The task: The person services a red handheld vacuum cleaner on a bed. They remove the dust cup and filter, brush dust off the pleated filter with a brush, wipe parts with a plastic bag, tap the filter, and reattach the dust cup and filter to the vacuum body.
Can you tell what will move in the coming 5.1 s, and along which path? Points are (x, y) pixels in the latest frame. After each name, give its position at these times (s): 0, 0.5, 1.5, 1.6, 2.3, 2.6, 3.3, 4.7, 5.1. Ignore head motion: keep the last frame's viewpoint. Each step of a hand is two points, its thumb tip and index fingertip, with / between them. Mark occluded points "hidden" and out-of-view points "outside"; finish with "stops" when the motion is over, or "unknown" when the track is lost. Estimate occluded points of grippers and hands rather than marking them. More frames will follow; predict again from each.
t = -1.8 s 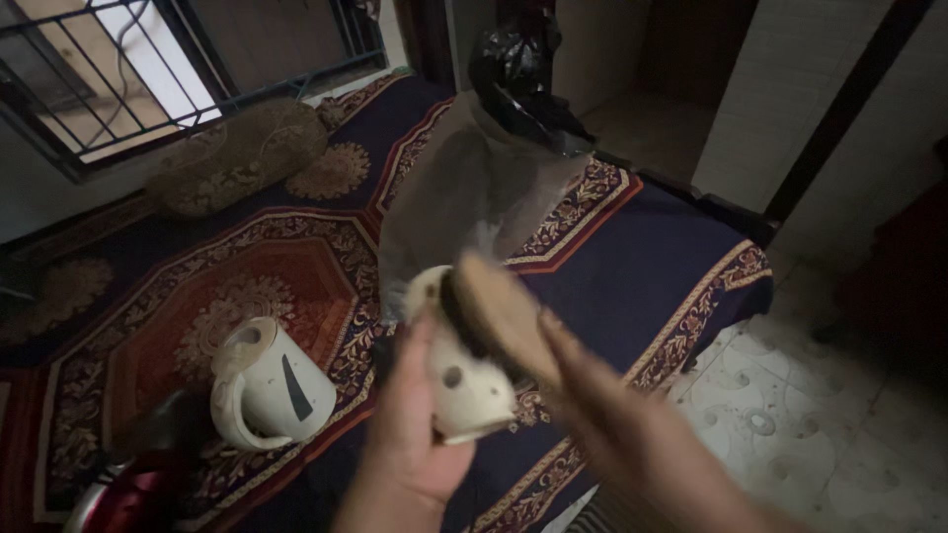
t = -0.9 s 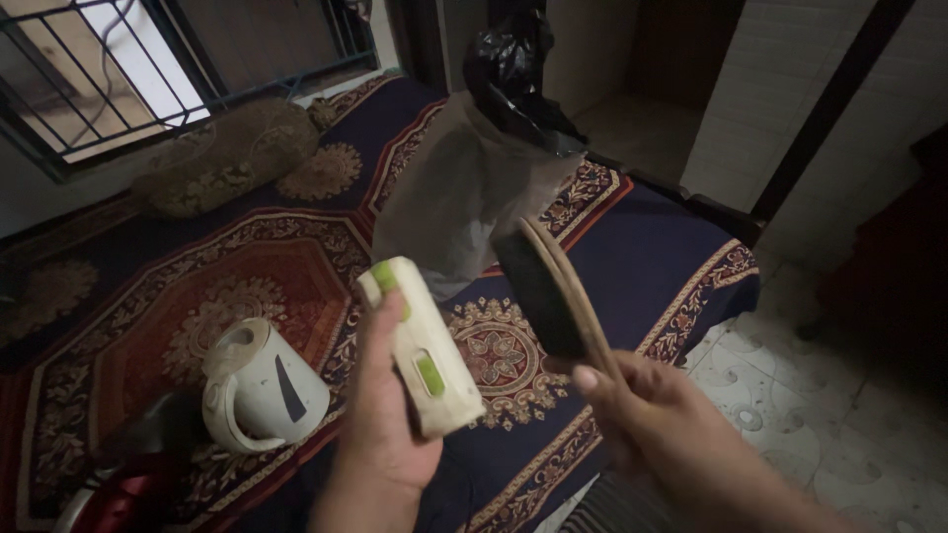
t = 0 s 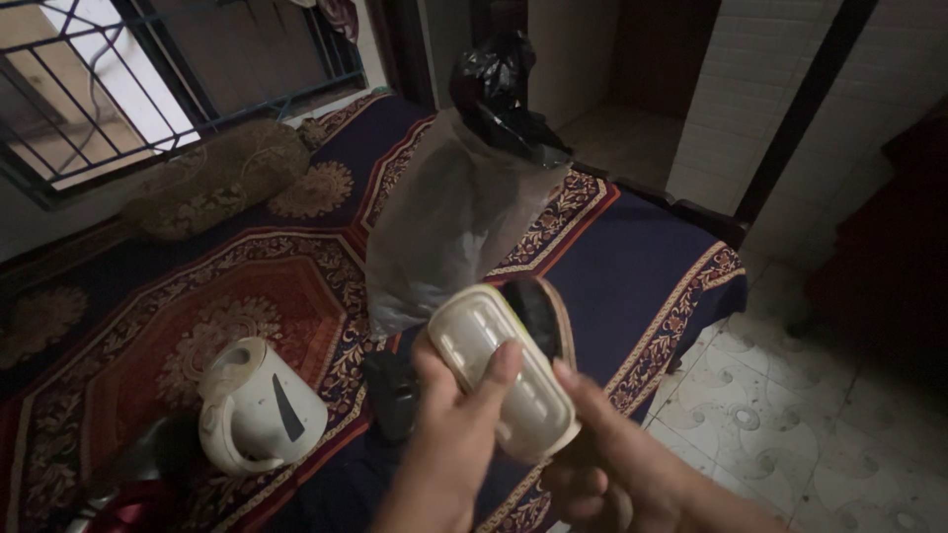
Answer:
white and green rechargeable lamp: (504, 373) (500, 394) (498, 404) (500, 406) (494, 415) (492, 419) (483, 416) (486, 417) (484, 391)
wooden brush with black bristles: (539, 318) (533, 324) (536, 324) (538, 323) (526, 335) stops
left hand: (505, 344)/(457, 315) (414, 265)/(478, 287) (399, 268)/(480, 294) (400, 271)/(482, 297) (420, 287)/(472, 299) (419, 294)/(472, 308) (418, 287)/(460, 297) (431, 282)/(472, 301) (411, 248)/(475, 281)
right hand: (560, 364)/(540, 442) (560, 388)/(515, 424) (564, 414)/(519, 436) (567, 412)/(520, 428) (556, 405)/(514, 442) (557, 404)/(514, 446) (568, 421)/(486, 433) (557, 420)/(502, 427) (551, 394)/(504, 414)

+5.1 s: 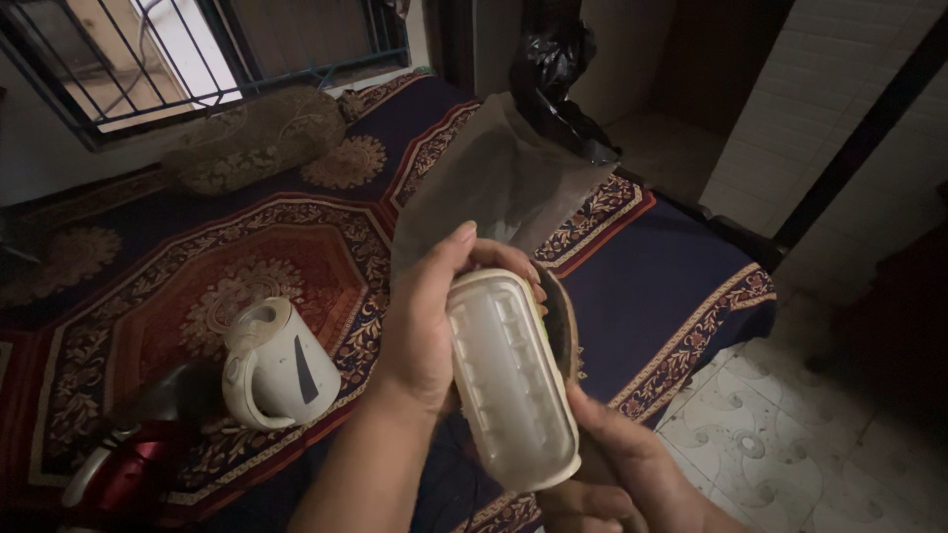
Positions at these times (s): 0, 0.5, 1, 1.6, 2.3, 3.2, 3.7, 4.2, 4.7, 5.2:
white and green rechargeable lamp: (511, 381) (497, 345) (504, 344) (519, 342) (493, 327) (435, 358) (415, 345) (316, 366) (376, 339) (435, 399)
wooden brush with black bristles: (560, 326) (547, 285) (551, 289) (560, 279) (538, 277) (472, 303) (479, 291) (420, 514) (460, 499) (420, 321)
left hand: (458, 229)/(518, 269) (450, 199)/(502, 225) (461, 203)/(508, 227) (471, 231)/(483, 233) (428, 258)/(484, 263) (355, 295)/(435, 268) (341, 297)/(405, 271) (245, 329)/(396, 231) (303, 296)/(392, 288) (318, 327)/(390, 278)
right hand: (574, 392)/(525, 406) (565, 344)/(521, 383) (572, 337)/(520, 392) (563, 346)/(531, 384) (526, 395)/(536, 360) (547, 385)/(554, 299) (534, 395)/(554, 305) outside/(550, 435) (574, 495)/(531, 426) (511, 402)/(489, 300)

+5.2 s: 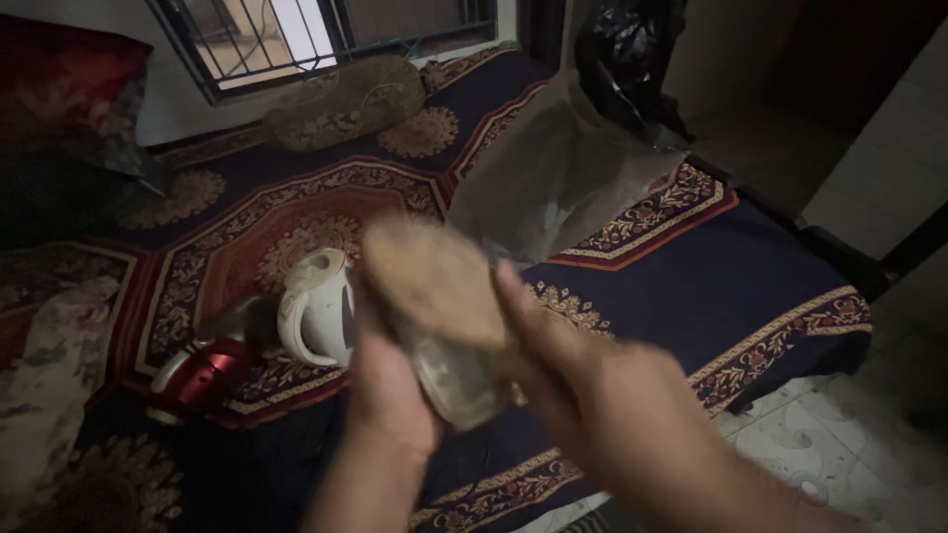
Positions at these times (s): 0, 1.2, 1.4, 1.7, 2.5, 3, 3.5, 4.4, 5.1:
white and green rechargeable lamp: (449, 363) (415, 331) (460, 315) (298, 302) (453, 385) (463, 381) (379, 396) stops
wooden brush with black bristles: (437, 284) (455, 268) (496, 203) (414, 461) (531, 317) (531, 377) (511, 402) (502, 340) hidden
red handheld vacuum body: (200, 378) (200, 378) (200, 378) (200, 378) (200, 378) (200, 378) (200, 378) (190, 388) (249, 295)
smoky translucent dust cup: (244, 323) (244, 323) (244, 323) (244, 323) (244, 323) (244, 323) (244, 323) (198, 324) (283, 183)
left hand: (342, 274)/(422, 241) (345, 230)/(420, 208) (382, 245)/(435, 257) (245, 242)/(337, 191) (432, 334)/(412, 344) (426, 357)/(441, 373) (337, 344)/(328, 343) (222, 398)/(216, 418) (289, 335)/(267, 341)
right hand: (513, 377)/(507, 274) (531, 337)/(542, 246) (550, 310)/(564, 243) (572, 484)/(524, 385) (516, 393)/(533, 380) (500, 405)/(497, 427) (487, 444)/(493, 450) (491, 376)/(503, 389) (416, 258)/(440, 248)

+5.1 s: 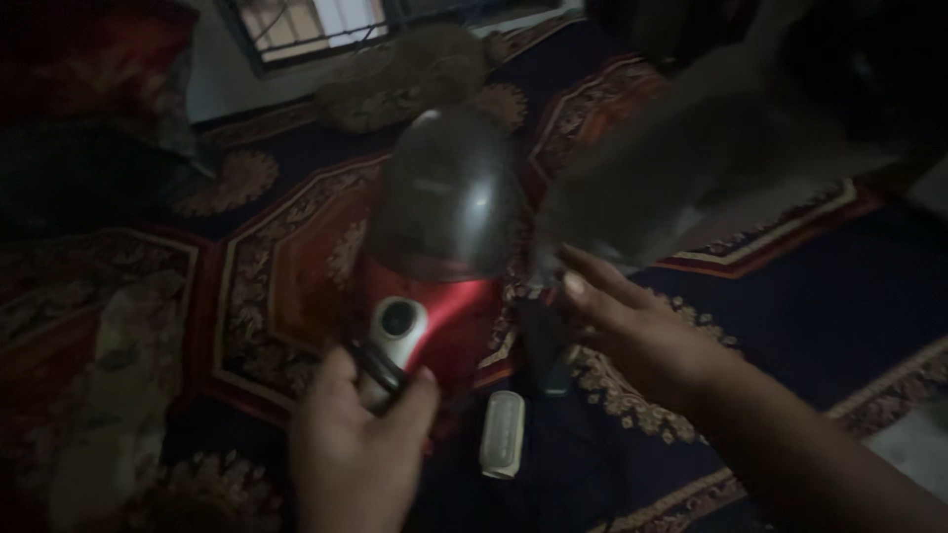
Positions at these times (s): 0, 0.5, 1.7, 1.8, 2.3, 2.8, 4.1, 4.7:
red handheld vacuum body: (419, 338) (656, 418) (585, 415) (579, 405) (576, 394) (572, 410) (607, 393) (607, 393)
smoky translucent dust cup: (441, 192) (803, 215) (730, 335) (728, 343) (736, 390) (714, 412) (750, 414) (732, 401)
pleated filter with black rim: hidden hidden (724, 326) (731, 337) (742, 389) (720, 412) (746, 410) (723, 395)
small crumpled plastic bag: hidden hidden (733, 338) (735, 349) (742, 391) (723, 419) hidden (721, 420)
left hand: (432, 370)/(406, 376) (599, 434)/(598, 383) (555, 390)/(539, 416) (553, 385)/(541, 412) (573, 412)/(530, 381) (601, 441)/(611, 402) (757, 441)/(748, 396) (707, 429)/(698, 402)
right hand: (581, 281)/(566, 258) (844, 274)/(783, 221) (827, 332)/(707, 302) (836, 346)/(718, 317) (855, 399)/(722, 366) (825, 423)/(699, 396) (830, 442)/(701, 404) (824, 414)/(687, 386)

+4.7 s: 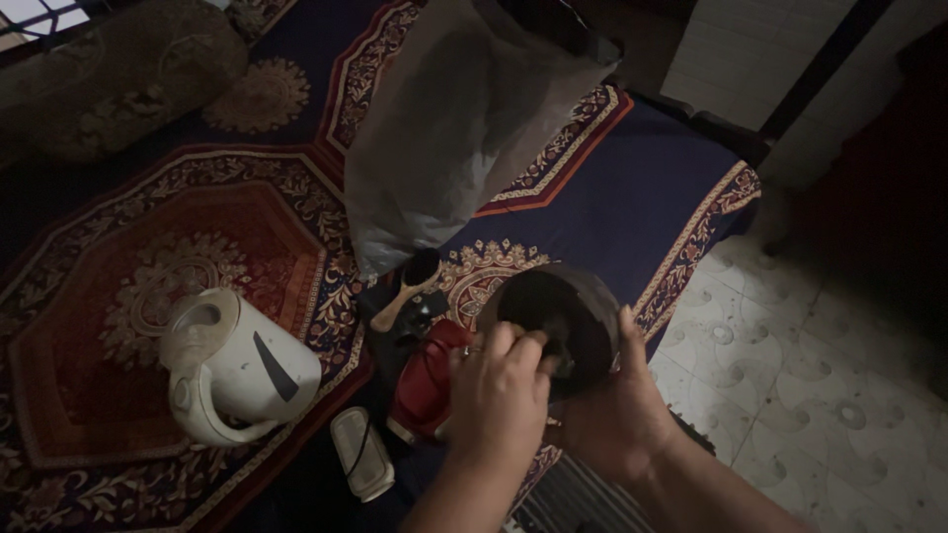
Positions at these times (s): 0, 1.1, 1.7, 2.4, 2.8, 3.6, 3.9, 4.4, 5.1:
wooden brush with black bristles: (409, 287) (409, 287) (409, 287) (409, 287) (409, 287) (409, 287) (428, 272) (433, 286) (358, 258)
red handheld vacuum body: (431, 379) (431, 379) (437, 377) (451, 370) (443, 384) stops
smoky translucent dust cup: (551, 333) (559, 331) (536, 335) (564, 345) (511, 331) (356, 333) (340, 279) (305, 295) (306, 254)
pleated filter with black rim: (554, 323) (563, 320) (522, 342) (552, 358) (516, 327) (362, 340) (349, 271) (307, 292) (315, 250)
small crumpled plastic bag: (554, 349) (400, 416) outside outside outside outside outside hidden hidden
left hand: (551, 359)/(538, 337) (382, 366)/(372, 349) (450, 406)/(426, 372) (460, 399)/(436, 402) (384, 383)/(374, 377) (279, 332)/(328, 312) (256, 265)/(307, 251) (206, 297)/(273, 262) (211, 254)/(287, 229)
right hand: (629, 309)/(525, 326) (639, 304)/(551, 315) (583, 322)/(515, 338) (610, 332)/(548, 356) (568, 284)/(486, 316) (433, 353)/(415, 294) (426, 366)/(407, 352) (519, 256)/(527, 247) (424, 334)/(440, 307)

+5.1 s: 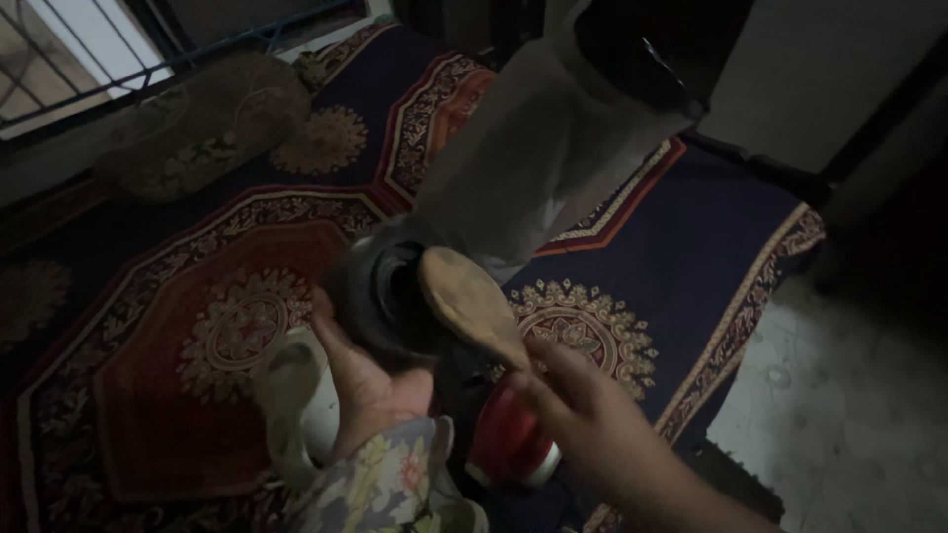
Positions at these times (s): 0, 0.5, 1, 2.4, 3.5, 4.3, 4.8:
wooden brush with black bristles: (470, 306) (420, 336) (561, 256) (652, 221) (915, 109) (825, 88) (790, 89)
smoky translucent dust cup: (388, 296) (376, 283) (435, 229) (420, 215) (263, 143) (512, 196) (224, 233)
pleated filter with black rim: (397, 292) (378, 275) (446, 229) (434, 212) (277, 150) (464, 219) (569, 258)
left hand: (309, 296)/(367, 271) (280, 293)/(363, 243) (329, 234)/(395, 176) (264, 227)/(368, 155) (174, 171)/(284, 127) (446, 191)/(413, 115) (115, 219)/(196, 153)
right hand: (513, 379)/(519, 350) (508, 412)/(500, 338) (600, 355)/(596, 270) (675, 317)/(659, 305) (716, 251)/(677, 285) (659, 189)/(600, 251) (731, 172)/(587, 277)

